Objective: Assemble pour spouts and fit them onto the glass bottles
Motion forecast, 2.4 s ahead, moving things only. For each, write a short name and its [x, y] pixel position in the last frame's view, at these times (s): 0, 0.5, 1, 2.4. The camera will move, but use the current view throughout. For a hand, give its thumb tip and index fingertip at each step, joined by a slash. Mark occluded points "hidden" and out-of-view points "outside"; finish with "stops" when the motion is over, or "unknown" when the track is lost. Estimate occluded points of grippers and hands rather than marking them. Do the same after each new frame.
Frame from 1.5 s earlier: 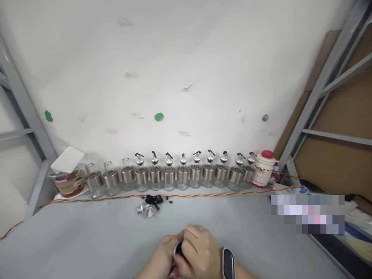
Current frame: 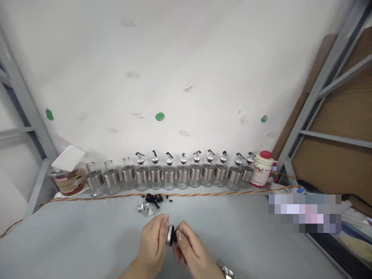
silver pour spout with black stopper: [171, 236] [178, 227] [180, 231] [168, 217]
left hand: [167, 221]/[168, 236] [179, 241]/[175, 232] [177, 221]/[179, 236] [175, 217]/[174, 219]
right hand: [178, 232]/[179, 247] [187, 235]/[181, 233] [188, 225]/[184, 235] [185, 204]/[183, 211]

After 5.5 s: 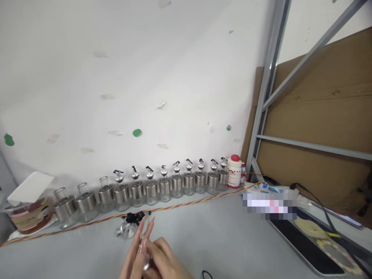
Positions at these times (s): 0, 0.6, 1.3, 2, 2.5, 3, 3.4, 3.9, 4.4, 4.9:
silver pour spout with black stopper: [146, 262] [164, 227] [161, 228] [170, 214] [172, 214] [167, 223] [161, 230] [142, 225] [117, 229] [122, 225]
glass bottle with steel sleeve: [106, 195] [106, 196] [106, 194] hidden hidden [82, 228] stops
black spout lever: hidden hidden hidden hidden hidden hidden hidden hidden [142, 223] [152, 228]
left hand: [139, 240]/[142, 224] [117, 192]/[108, 184] [113, 193]/[101, 182] unknown
right hand: [143, 276]/[139, 239] [163, 226]/[159, 226] [164, 231]/[160, 223] [173, 213]/[169, 214] [176, 209]/[169, 213] [171, 216]/[162, 221] [165, 239]/[158, 222] [162, 239]/[157, 223] [142, 232]/[139, 224] [153, 232]/[152, 235]

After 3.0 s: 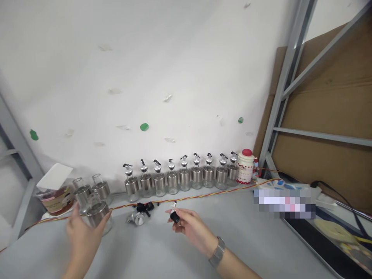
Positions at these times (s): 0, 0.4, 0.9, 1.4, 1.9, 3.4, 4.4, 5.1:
silver pour spout with black stopper: [174, 215] [169, 221] [151, 215] [128, 217] [133, 214] [145, 220] [159, 231] [157, 230]
black spout lever: hidden hidden hidden [151, 213] [160, 219] [160, 215] [166, 216] [159, 226]
left hand: [109, 208]/[79, 199] [168, 224]/[167, 208] [152, 216]/[153, 210] [122, 209]/[123, 207] [139, 210]/[138, 210] [148, 214]/[150, 215] [162, 227]/[165, 229] [157, 233]/[160, 217]
right hand: [178, 208]/[170, 212] [173, 230]/[166, 213] [170, 229]/[165, 214] [152, 221]/[149, 214] [162, 222]/[161, 224] [163, 214]/[163, 213] [171, 215]/[170, 213] [164, 225]/[166, 231]

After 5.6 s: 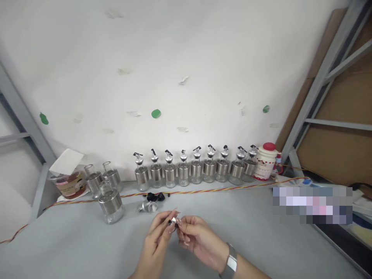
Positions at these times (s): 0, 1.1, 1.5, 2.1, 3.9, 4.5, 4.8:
silver pour spout with black stopper: [174, 223] [170, 227] [169, 227] [168, 221] [175, 229] [174, 230] [186, 212]
glass bottle with steel sleeve: [111, 204] [111, 204] [111, 204] [111, 204] hidden [123, 194] [147, 198]
black spout lever: [175, 222] [171, 220] [170, 219] [169, 211] [177, 219] [176, 219] [192, 201]
left hand: [171, 225]/[178, 213] [169, 212]/[178, 220] [166, 211]/[176, 219] [164, 208]/[169, 208] unknown
right hand: [179, 224]/[183, 229] [176, 218]/[182, 228] [177, 216]/[180, 226] [177, 214]/[180, 217] [175, 223]/[178, 226] [174, 223]/[177, 227] [190, 202]/[191, 209]

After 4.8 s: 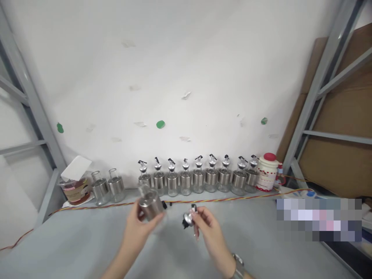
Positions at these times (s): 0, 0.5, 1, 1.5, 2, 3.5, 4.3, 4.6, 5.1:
silver pour spout with black stopper: [188, 219] [185, 192] [176, 206] [177, 212] [180, 210] [125, 170] [129, 168] stops
glass bottle with steel sleeve: [151, 205] [178, 229] [179, 231] [179, 232] [181, 237] [128, 186] stops
black spout lever: [194, 208] [189, 181] [177, 194] [177, 201] [179, 200] [125, 163] stops
left hand: [162, 213]/[150, 197] [186, 244]/[176, 214] [187, 248]/[178, 215] [187, 250]/[176, 212] [179, 217]/[180, 209] [136, 191]/[127, 186] [136, 193]/[130, 187] [137, 194]/[125, 186] [135, 198]/[134, 189]
right hand: [193, 210]/[193, 217] [187, 181]/[193, 189] [175, 197]/[181, 201] [176, 204]/[178, 202] [193, 221]/[180, 210] [201, 229]/[184, 224] [200, 232]/[186, 233] [197, 229]/[183, 228] [165, 208]/[161, 204]

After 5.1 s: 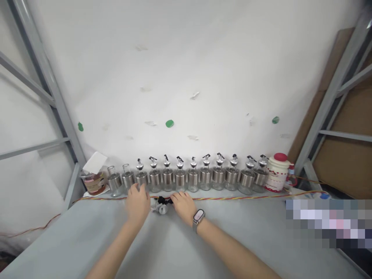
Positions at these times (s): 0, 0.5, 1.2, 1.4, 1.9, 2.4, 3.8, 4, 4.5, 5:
silver pour spout: [162, 208] [169, 210] [182, 212] [182, 211] [180, 211] [180, 206] [186, 213] [189, 213] [186, 226] [183, 226]
black rubber stopper: [170, 201] [182, 211] [188, 210] [188, 213] [184, 213] [186, 210] [191, 214] [194, 213] [189, 226] [187, 227]
left hand: [146, 192]/[145, 184] [172, 212]/[169, 205] [190, 217]/[180, 215] [187, 212]/[185, 214] [179, 204]/[185, 210] [182, 208]/[187, 204] [186, 209]/[189, 203] [186, 211]/[187, 208] [185, 218]/[187, 239] [184, 210]/[183, 232]
right hand: [174, 202]/[170, 199] [183, 213]/[180, 211] [191, 206]/[189, 209] [189, 207]/[188, 212] [187, 221]/[184, 213] [192, 219]/[187, 209] [194, 208]/[186, 217] [196, 212]/[195, 221] [190, 215]/[190, 228] [187, 216]/[187, 230]

